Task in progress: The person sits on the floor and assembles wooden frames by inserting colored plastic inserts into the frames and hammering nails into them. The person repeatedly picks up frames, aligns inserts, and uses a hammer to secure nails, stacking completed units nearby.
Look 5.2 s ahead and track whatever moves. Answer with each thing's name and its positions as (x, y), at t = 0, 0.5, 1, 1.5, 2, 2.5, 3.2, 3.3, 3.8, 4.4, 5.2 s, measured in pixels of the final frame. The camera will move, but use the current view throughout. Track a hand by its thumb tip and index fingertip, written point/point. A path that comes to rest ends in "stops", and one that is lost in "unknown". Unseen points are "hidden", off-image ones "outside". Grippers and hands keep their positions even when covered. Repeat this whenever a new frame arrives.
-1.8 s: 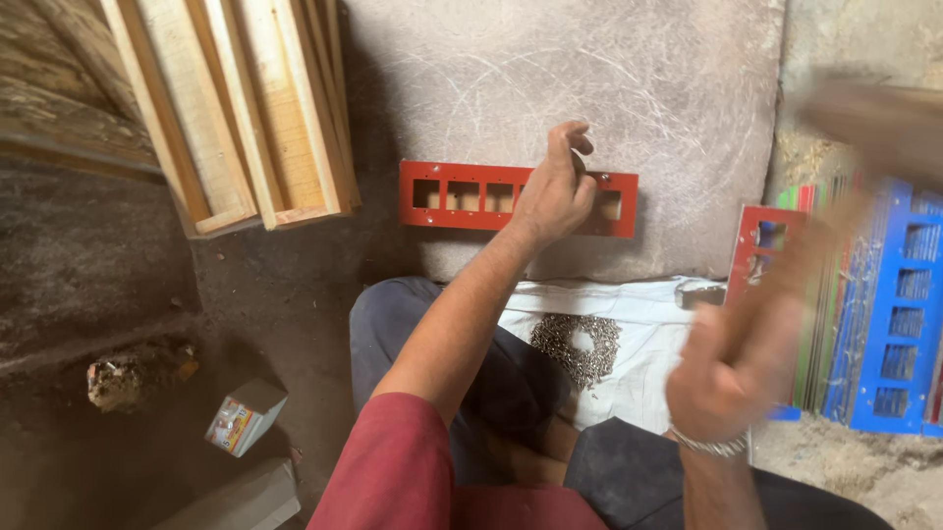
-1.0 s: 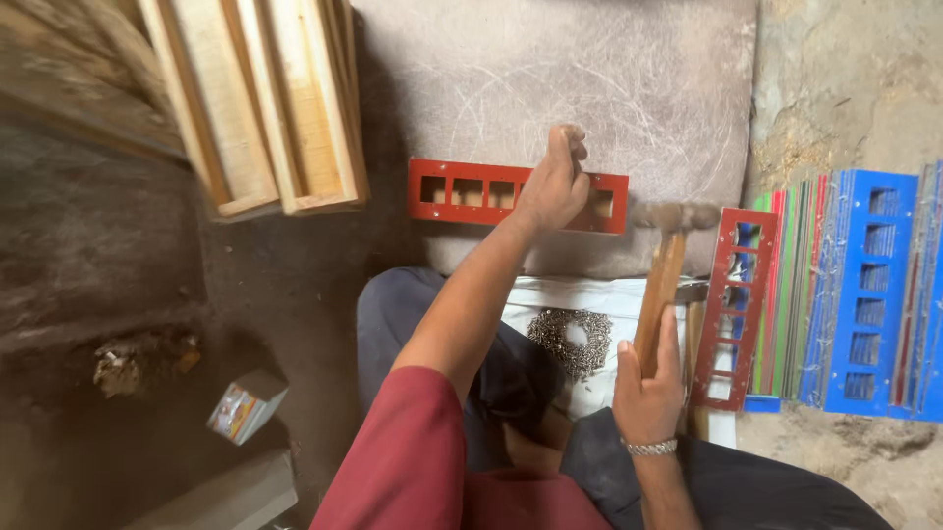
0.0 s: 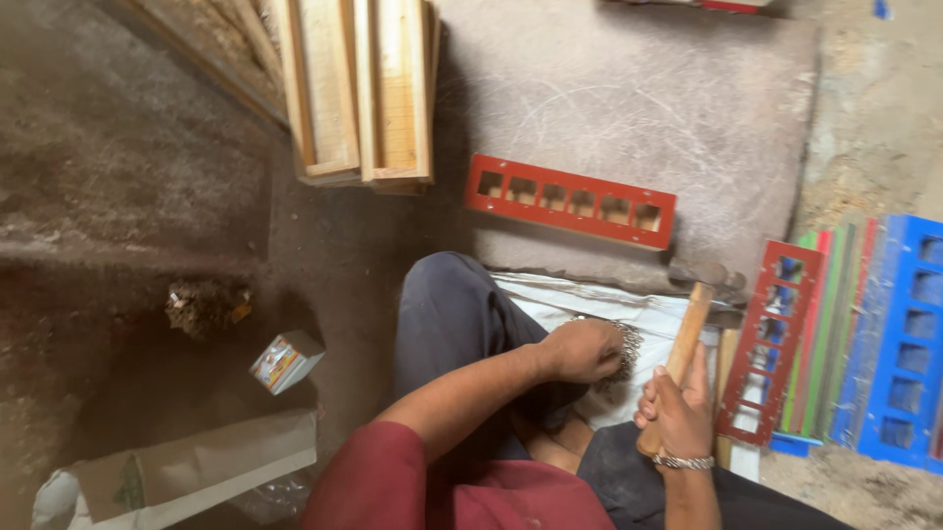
ball-peen hammer with wooden handle: (687, 336) (685, 343) (699, 343) (699, 340) (668, 287) (634, 214) (629, 208) (634, 207) (658, 184) (656, 212) (667, 255)
wooden frame with red six-hole faceplate: (570, 202) (569, 208) (658, 208) (667, 207) (665, 206) (663, 201) stops
left hand: (616, 359)/(613, 354) (490, 180)/(488, 174) (556, 183)/(552, 180) (589, 171)/(594, 166) (589, 178)/(595, 172) (586, 171)/(585, 138) (582, 168)/(568, 133) (582, 169)/(567, 132) (576, 169)/(559, 120) (565, 165)/(559, 126) (571, 171)/(567, 132)
right hand: (659, 371)/(699, 342) (655, 371)/(697, 343) (656, 374)/(703, 354) (653, 376)/(702, 356) (633, 350)/(675, 317) (617, 285)/(648, 247) (617, 276)/(642, 232) (617, 274)/(643, 230) (642, 263)/(676, 220) (626, 279)/(663, 240) (635, 316)/(676, 280)

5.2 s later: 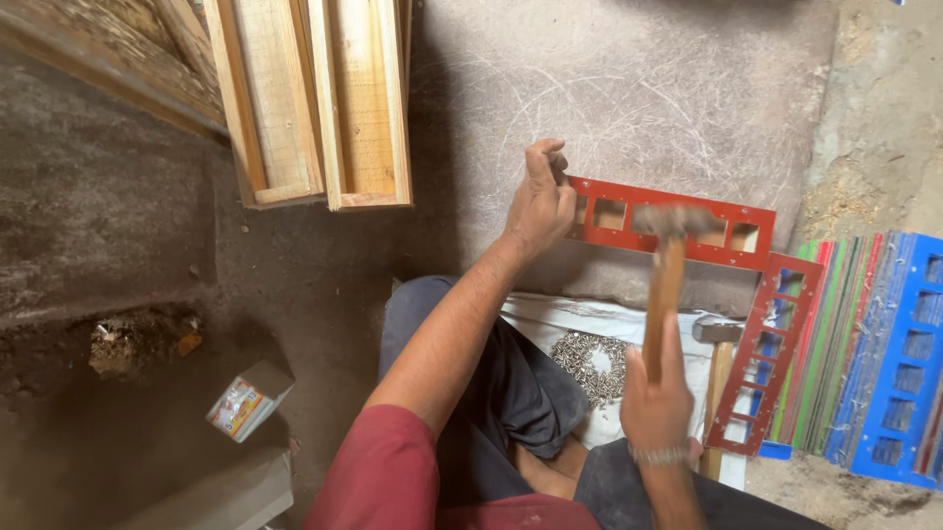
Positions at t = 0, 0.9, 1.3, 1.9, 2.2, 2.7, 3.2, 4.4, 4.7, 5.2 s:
ball-peen hammer with wooden handle: (666, 284) (691, 346) (686, 352) (682, 350) (678, 345) (685, 325) (669, 241) (662, 310) (642, 322) (650, 298)
wooden frame with red six-hole faceplate: (660, 221) (654, 208) (638, 221) (688, 298) (692, 300) (617, 198) (614, 196) (700, 38) outside outside
left hand: (562, 184)/(559, 141) (591, 241)/(610, 195) (601, 225)/(597, 191) (630, 281)/(655, 302) (642, 280)/(647, 262) (577, 217)/(585, 164) (562, 219)/(578, 171) (651, 90)/(672, 6) outside (518, 131)/(496, 51)
right hand: (631, 350)/(675, 312) (650, 389)/(693, 360) (650, 388)/(689, 357) (645, 385)/(683, 354) (641, 385)/(680, 352) (646, 381)/(695, 342) (641, 321)/(677, 265) (635, 355)/(664, 331) (628, 334)/(654, 317) (628, 338)/(655, 316)

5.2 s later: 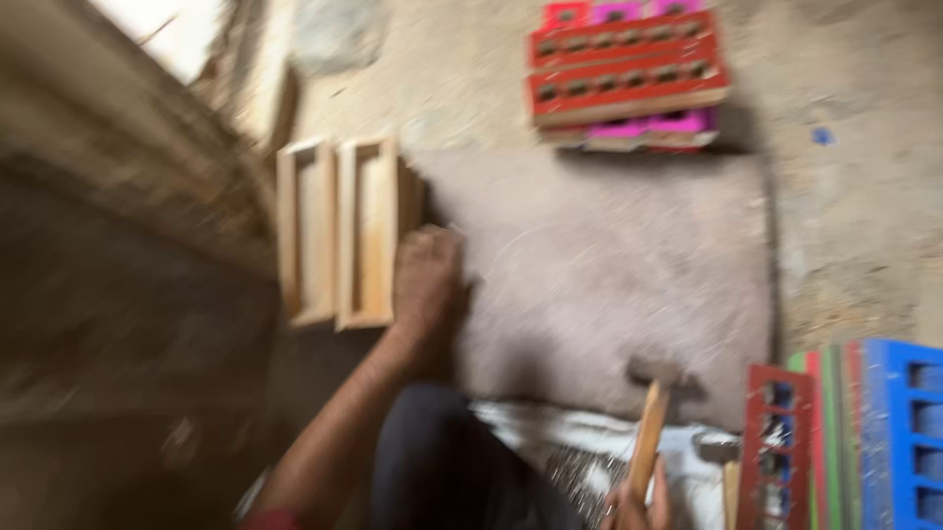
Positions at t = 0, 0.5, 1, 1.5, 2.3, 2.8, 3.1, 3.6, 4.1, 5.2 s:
ball-peen hammer with wooden handle: (648, 430) (646, 446) (655, 462) (651, 468) (677, 385) (636, 490) (623, 461) (586, 393) (670, 486) (683, 456)
open rectangular wooden frame: (367, 231) (367, 238) (550, 334) (551, 327) (550, 337) (546, 334) (647, 355) (646, 351) (576, 347) (613, 384)
dark red six-hole plastic insert: (775, 456) (775, 456) (775, 456) (775, 456) (775, 456) (775, 456) (775, 456) (775, 456) (775, 456) (724, 324)
left hand: (483, 281)/(460, 231) (410, 287)/(396, 283) (510, 378)/(506, 365) (522, 335)/(525, 320) (525, 340)/(535, 317) (460, 359)/(457, 344) (548, 373)/(543, 341) (550, 368)/(548, 344) (488, 343)/(477, 350) (675, 404)/(677, 394)
right hand: (628, 473)/(659, 451) (624, 500)/(652, 464) (628, 507)/(650, 473) (628, 500)/(626, 498) (642, 459)/(688, 413) outside/(649, 513) outside/(642, 494) (569, 476)/(602, 427) (634, 515)/(683, 482) (649, 492)/(682, 475)

